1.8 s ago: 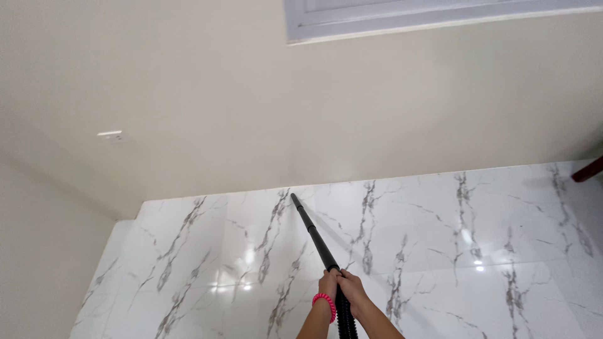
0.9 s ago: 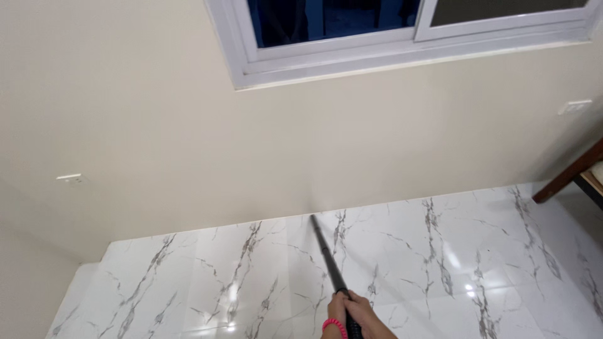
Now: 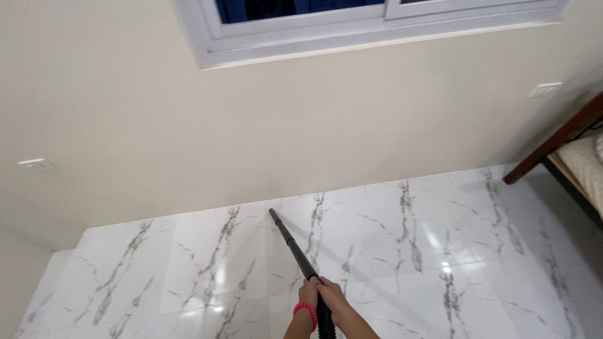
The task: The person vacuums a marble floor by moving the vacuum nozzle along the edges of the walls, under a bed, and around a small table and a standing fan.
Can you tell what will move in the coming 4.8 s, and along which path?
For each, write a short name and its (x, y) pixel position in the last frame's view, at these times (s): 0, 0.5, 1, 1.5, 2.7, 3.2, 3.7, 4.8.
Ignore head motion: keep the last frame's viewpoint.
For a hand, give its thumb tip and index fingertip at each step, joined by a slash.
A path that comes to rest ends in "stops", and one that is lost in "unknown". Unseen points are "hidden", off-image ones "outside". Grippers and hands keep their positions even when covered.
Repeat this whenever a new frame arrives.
black vacuum wand with hose: (300, 257) (376, 245) (360, 267) (326, 290) (439, 245) (405, 241) (440, 237) (366, 246)
left hand: (316, 277)/(318, 281) (397, 270)/(397, 274) (363, 300)/(370, 306) (338, 318)/(342, 320) (449, 274)/(448, 278) (410, 271)/(402, 264) (448, 270)/(441, 263) (373, 272)/(373, 269)
right hand: (317, 282)/(314, 278) (402, 275)/(401, 270) (366, 306)/(369, 295) (342, 326)/(341, 313) (455, 277)/(450, 272) (420, 274)/(415, 265) (457, 273)/(451, 266) (383, 276)/(378, 269)

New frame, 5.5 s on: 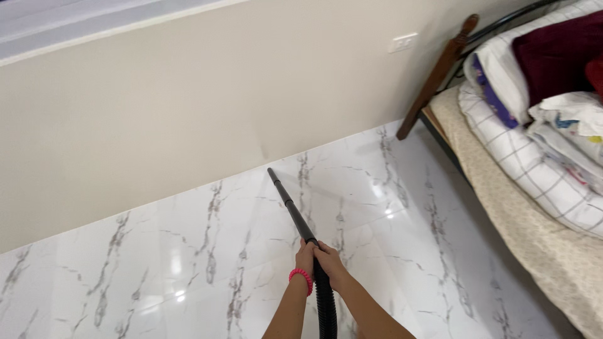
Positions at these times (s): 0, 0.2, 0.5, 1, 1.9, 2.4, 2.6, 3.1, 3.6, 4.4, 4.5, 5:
black vacuum wand with hose: (299, 220) (332, 215) (365, 211) (406, 211) (413, 212) (432, 193) (432, 185) (408, 201) (365, 224) (366, 263) (366, 262) (447, 281)
left hand: (312, 245)/(312, 238) (344, 244)/(335, 234) (372, 240)/(366, 232) (403, 241)/(392, 230) (406, 242)/(407, 237) (433, 217)/(433, 223) (433, 212)/(432, 216) (407, 234)/(402, 227) (379, 260)/(371, 254) (365, 306)/(362, 287) (370, 302)/(367, 288) (441, 317)/(437, 305)
right hand: (314, 248)/(310, 245) (346, 245)/(346, 240) (377, 242)/(376, 237) (408, 241)/(404, 238) (413, 243)/(410, 236) (431, 221)/(425, 215) (434, 213)/(430, 208) (408, 235)/(412, 226) (379, 264)/(380, 250) (363, 308)/(371, 297) (368, 305)/(374, 294) (442, 323)/(442, 313)

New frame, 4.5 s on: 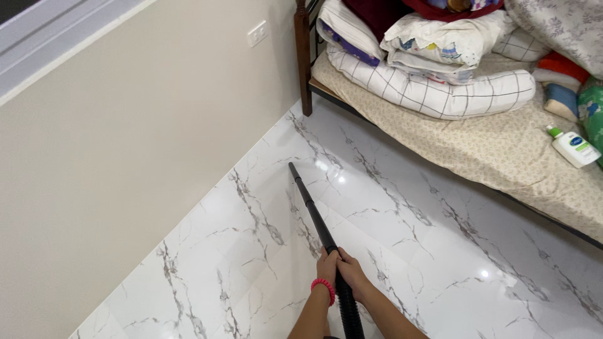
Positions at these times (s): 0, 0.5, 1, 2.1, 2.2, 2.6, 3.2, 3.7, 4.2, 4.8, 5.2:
black vacuum wand with hose: (319, 224) (384, 203) (382, 194) (338, 251) (337, 253) (323, 267) (306, 268) (309, 256) (277, 299) outside outside
left hand: (337, 253)/(332, 246) (394, 233)/(388, 226) (392, 226)/(388, 222) (363, 281)/(350, 271) (363, 283)/(352, 274) (340, 296)/(341, 290) (334, 289)/(335, 285) (332, 287)/(329, 277) (315, 307)/(312, 300) outside outside
right hand: (336, 256)/(338, 246) (395, 236)/(393, 230) (398, 224)/(394, 216) (365, 288)/(363, 272) (366, 288)/(363, 276) (343, 305)/(343, 285) (338, 293)/(333, 281) (337, 292)/(331, 279) (319, 312)/(310, 299) outside outside

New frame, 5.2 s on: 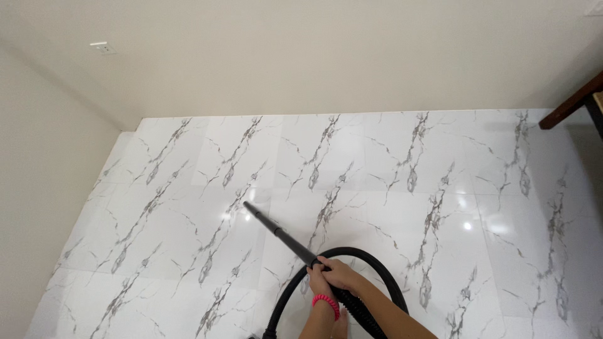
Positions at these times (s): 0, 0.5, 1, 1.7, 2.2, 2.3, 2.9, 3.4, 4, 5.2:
black vacuum wand with hose: (294, 245) (346, 244) (375, 268) (356, 265) (347, 224) (350, 236) (353, 265) (301, 252) (235, 252) (220, 227)
left hand: (319, 264)/(322, 261) (368, 278)/(368, 275) (398, 315)/(382, 296) (375, 304)/(373, 297) (368, 293)/(354, 271) (369, 293)/(355, 273) (370, 315)/(359, 300) (325, 285)/(318, 277) (259, 272)/(260, 266) (244, 242)/(251, 240)
right hand: (317, 272)/(319, 258) (367, 284)/(368, 270) (399, 322)/(398, 302) (377, 316)/(377, 295) (370, 303)/(374, 277) (372, 304)/(375, 278) (370, 326)/(374, 300) (321, 296)/(323, 270) (255, 281)/(258, 258) (236, 250)/(239, 232)

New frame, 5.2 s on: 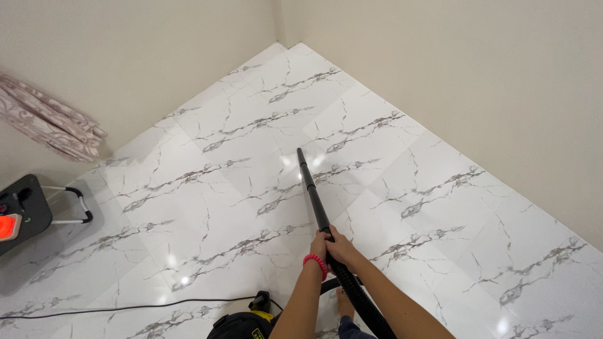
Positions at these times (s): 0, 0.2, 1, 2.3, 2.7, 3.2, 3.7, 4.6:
black vacuum wand with hose: (317, 204) (314, 222) (341, 234) (364, 185) (390, 228) (380, 205) (393, 149) (395, 128)
left hand: (326, 233)/(331, 234) (325, 253)/(331, 254) (349, 262)/(350, 265) (377, 203)/(371, 205) (407, 249)/(402, 253) (389, 223)/(392, 229) (399, 170)/(399, 179) (394, 147)/(394, 155)
right hand: (324, 240)/(331, 223) (321, 260)/(330, 241) (349, 272)/(345, 263) (377, 204)/(368, 206) (401, 252)/(393, 260) (390, 227)/(381, 228) (400, 172)/(394, 173) (393, 150)/(388, 148)

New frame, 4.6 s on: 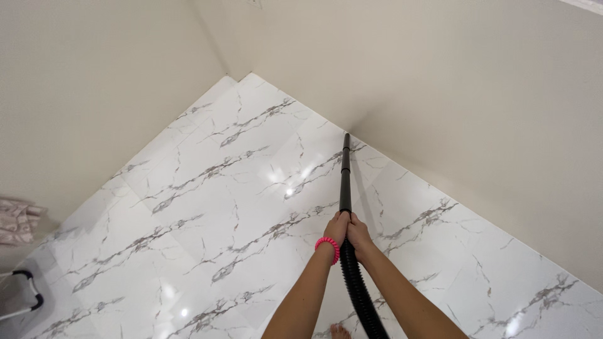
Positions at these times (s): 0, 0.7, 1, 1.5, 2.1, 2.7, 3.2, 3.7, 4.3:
black vacuum wand with hose: (345, 189) (250, 254) (215, 291) (253, 312) outside outside outside outside outside
left hand: (345, 214)/(349, 219) (270, 274)/(275, 270) (238, 314)/(244, 305) outside outside outside outside outside outside
right hand: (344, 219)/(339, 213) (264, 288)/(264, 287) (233, 330)/(234, 328) outside outside outside outside outside outside

